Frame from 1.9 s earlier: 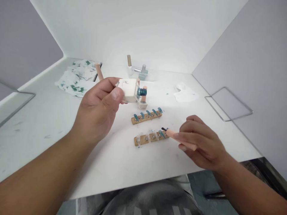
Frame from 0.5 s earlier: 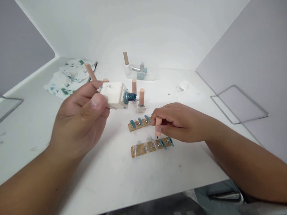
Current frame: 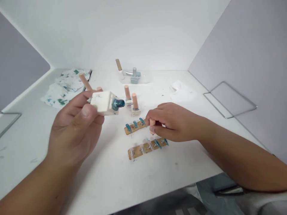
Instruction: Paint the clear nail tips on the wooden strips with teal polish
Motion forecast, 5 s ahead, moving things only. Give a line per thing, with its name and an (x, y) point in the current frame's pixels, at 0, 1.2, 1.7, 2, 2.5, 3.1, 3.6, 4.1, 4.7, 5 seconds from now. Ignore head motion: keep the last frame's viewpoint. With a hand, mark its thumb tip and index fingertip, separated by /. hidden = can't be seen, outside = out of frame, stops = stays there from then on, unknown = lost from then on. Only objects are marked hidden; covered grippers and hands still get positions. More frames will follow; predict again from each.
white square bottle of teal polish: (105, 103) (124, 119) (145, 141) (146, 140) (150, 144) (148, 152) (129, 163) (123, 162) (100, 159) (93, 159)
peach polish cap with brush: (152, 126) (194, 138) (190, 151) (187, 149) (179, 153) (172, 162) (167, 170) (171, 169) (173, 162) (175, 162)
left hand: (91, 105)/(104, 92) (117, 124)/(122, 108) (139, 150)/(139, 125) (138, 146)/(142, 126) (144, 151)/(147, 132) (142, 160)/(146, 139) (117, 170)/(123, 148) (115, 171)/(120, 150) (100, 169)/(93, 155) (96, 165)/(86, 154)
right hand: (156, 126)/(155, 131) (199, 143)/(196, 139) (192, 157)/(200, 156) (188, 156)/(199, 155) (182, 157)/(186, 158) (176, 165)/(180, 166) (172, 174)/(175, 178) (177, 173)/(178, 171) (177, 168)/(176, 165) (178, 170)/(177, 161)

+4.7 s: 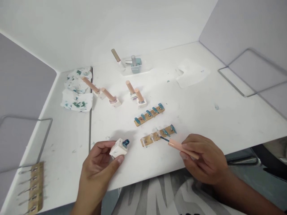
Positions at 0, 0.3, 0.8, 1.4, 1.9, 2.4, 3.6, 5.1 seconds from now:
white square bottle of teal polish: (119, 148) (113, 148) (119, 141) stops
peach polish cap with brush: (181, 148) (182, 148) (180, 145) (176, 143) (174, 140) (176, 144) (175, 145) (181, 134)
left hand: (121, 155)/(113, 145) (117, 153)/(107, 145) (124, 144)/(117, 136) (120, 161)/(104, 154) (148, 154)/(140, 139) (145, 148)/(142, 141) (144, 148)/(142, 140) (145, 151)/(145, 144)
right hand: (185, 152)/(183, 151) (186, 153)/(184, 148) (183, 149)/(181, 148) (180, 147)/(178, 145) (178, 144)/(176, 142) (179, 149)/(178, 147) (179, 149)/(176, 149) (183, 132)/(185, 135)

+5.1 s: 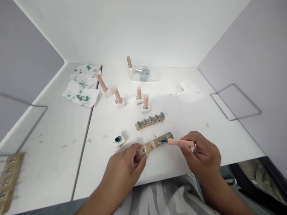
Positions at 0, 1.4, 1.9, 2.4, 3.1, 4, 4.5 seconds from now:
peach polish cap with brush: (179, 143) (177, 146) (183, 150) (180, 155) (181, 157) (181, 155) (178, 153)
right hand: (181, 140)/(183, 144) (177, 146)/(181, 148) (183, 151)/(187, 151) (179, 157)/(182, 158) (181, 158)/(182, 160) (180, 157)/(182, 157) (177, 155)/(180, 155)

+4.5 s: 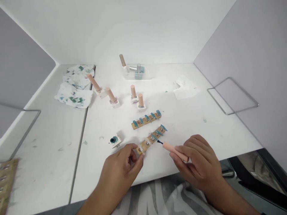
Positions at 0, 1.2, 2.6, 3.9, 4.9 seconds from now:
peach polish cap with brush: (174, 151) (167, 144) (168, 144) (176, 147) (168, 144)
right hand: (174, 153)/(176, 153) (166, 145)/(169, 145) (168, 145)/(170, 146) (175, 149)/(178, 148) (167, 147)/(170, 146)

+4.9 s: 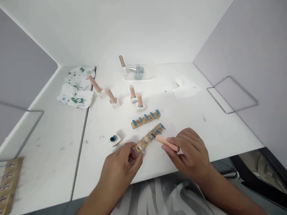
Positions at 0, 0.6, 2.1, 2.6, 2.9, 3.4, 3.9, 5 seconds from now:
peach polish cap with brush: (166, 142) (171, 146) (166, 141) (172, 148) (167, 144) (170, 145) (177, 151) (182, 161)
right hand: (166, 145)/(169, 144) (171, 149)/(173, 147) (166, 144)/(168, 143) (173, 150)/(174, 149) (167, 147)/(170, 147) (171, 148)/(174, 147) (176, 153)/(179, 153) (183, 163)/(185, 162)

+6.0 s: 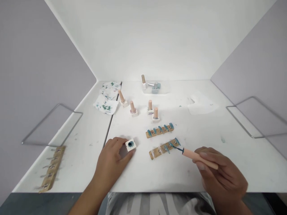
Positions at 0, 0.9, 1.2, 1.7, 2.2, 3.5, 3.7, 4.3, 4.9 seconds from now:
white square bottle of teal polish: (130, 145) (137, 160) (136, 160) (142, 165) (145, 170) (135, 151) (133, 146) (132, 143) (134, 143)
peach polish cap with brush: (198, 164) (182, 163) (177, 164) (173, 167) (171, 172) (181, 164) (181, 161) (176, 160) (174, 158)
left hand: (131, 149)/(129, 142) (137, 167)/(139, 154) (134, 170)/(138, 152) (141, 175)/(150, 158) (145, 182)/(150, 172) (135, 156)/(135, 148) (133, 150)/(132, 143) (133, 147)/(129, 141) (146, 175)/(144, 160)

